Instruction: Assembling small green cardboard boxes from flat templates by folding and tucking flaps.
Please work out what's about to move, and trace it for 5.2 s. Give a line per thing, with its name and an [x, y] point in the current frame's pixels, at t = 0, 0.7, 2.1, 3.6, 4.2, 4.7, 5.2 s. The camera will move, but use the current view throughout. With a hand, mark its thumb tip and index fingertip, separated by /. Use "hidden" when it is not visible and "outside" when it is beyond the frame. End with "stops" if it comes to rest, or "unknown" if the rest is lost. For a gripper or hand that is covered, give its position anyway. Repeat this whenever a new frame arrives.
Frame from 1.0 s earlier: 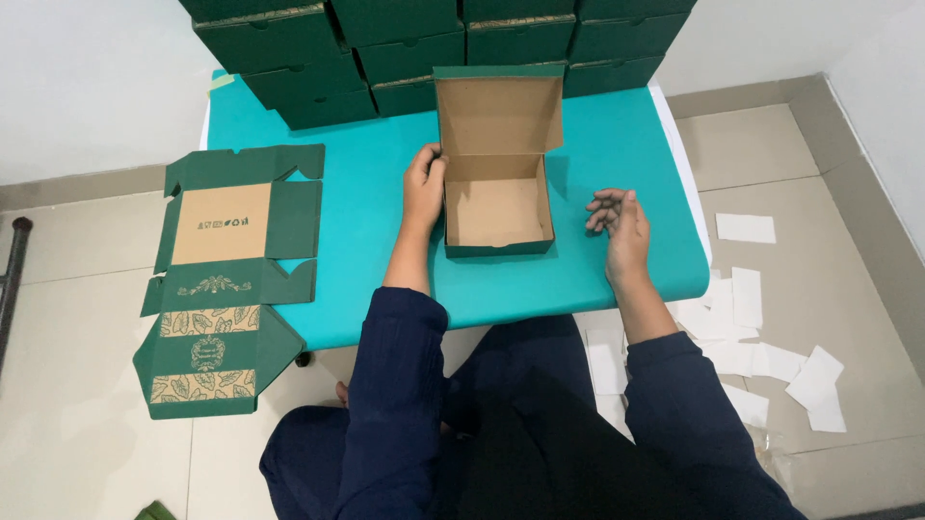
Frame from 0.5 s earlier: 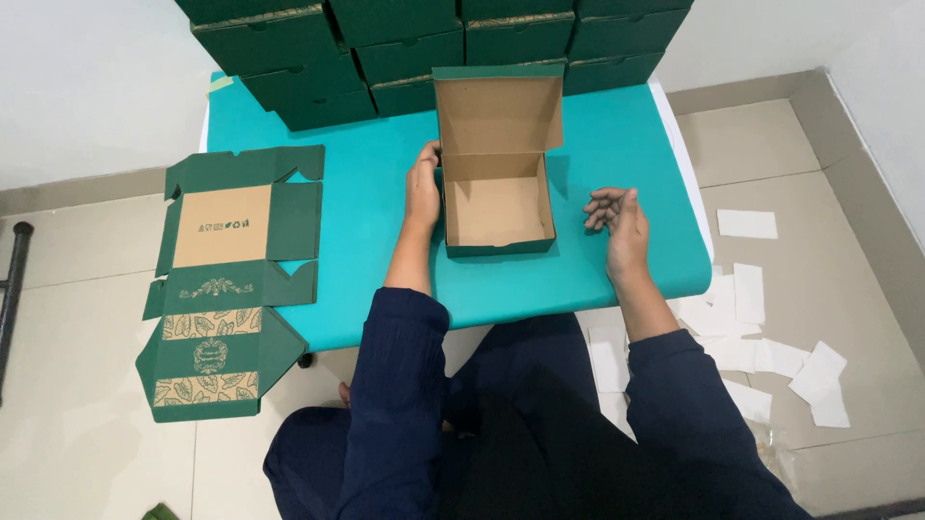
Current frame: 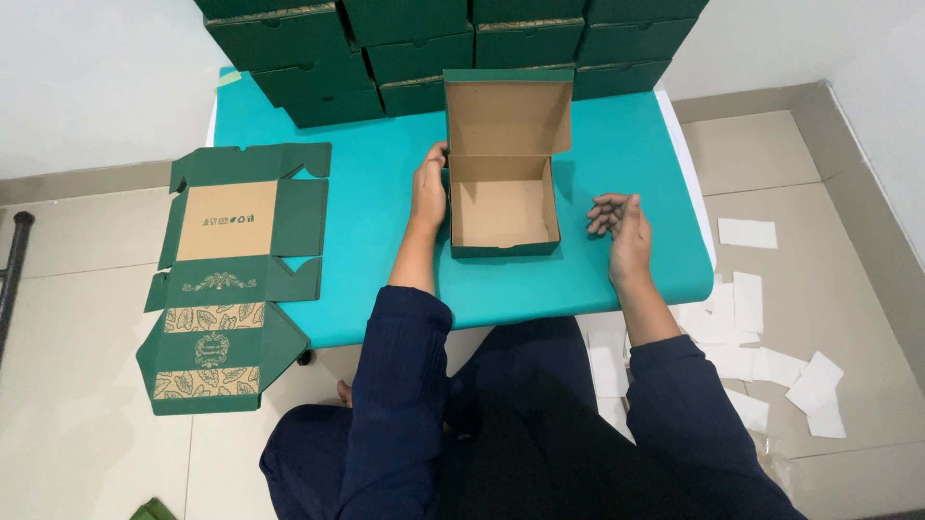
green cardboard box with lid: [504, 182] [505, 177] [505, 177] [510, 177] [517, 198] stops
white paper liner: hidden hidden [814, 212] [506, 219] stops
left hand: [435, 162]/[457, 147] [459, 151]/[435, 112] [415, 143]/[423, 119] [458, 139]/[443, 122] [453, 191]/[452, 156] [451, 199]/[451, 163] [452, 210]/[454, 164]
right hand: [642, 196]/[598, 200] [578, 124]/[582, 98] [807, 259]/[816, 220] [570, 134]/[576, 138] [574, 189]/[565, 150] [575, 194]/[566, 153] [579, 199]/[564, 154]

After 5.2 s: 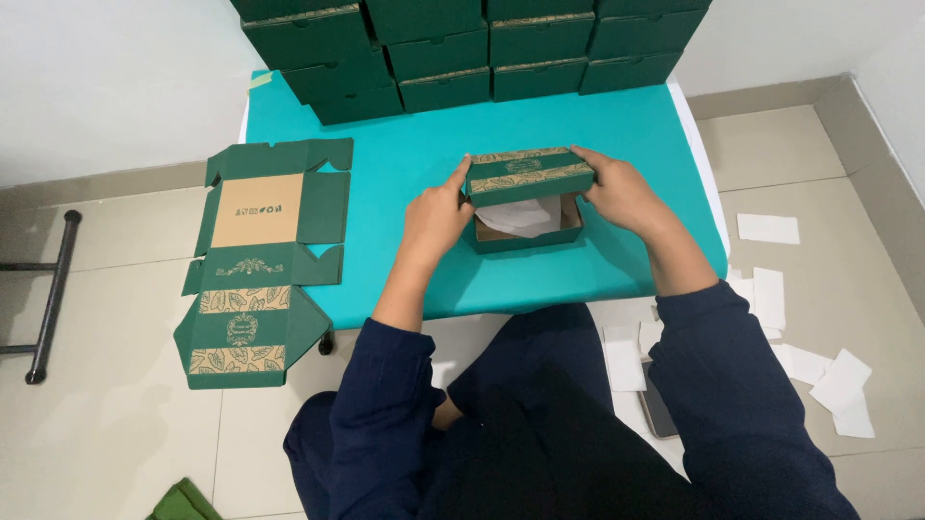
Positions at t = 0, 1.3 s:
left hand: [462, 202]/[464, 158] [485, 236]/[484, 223]
right hand: [587, 190]/[572, 146] [581, 226]/[573, 207]

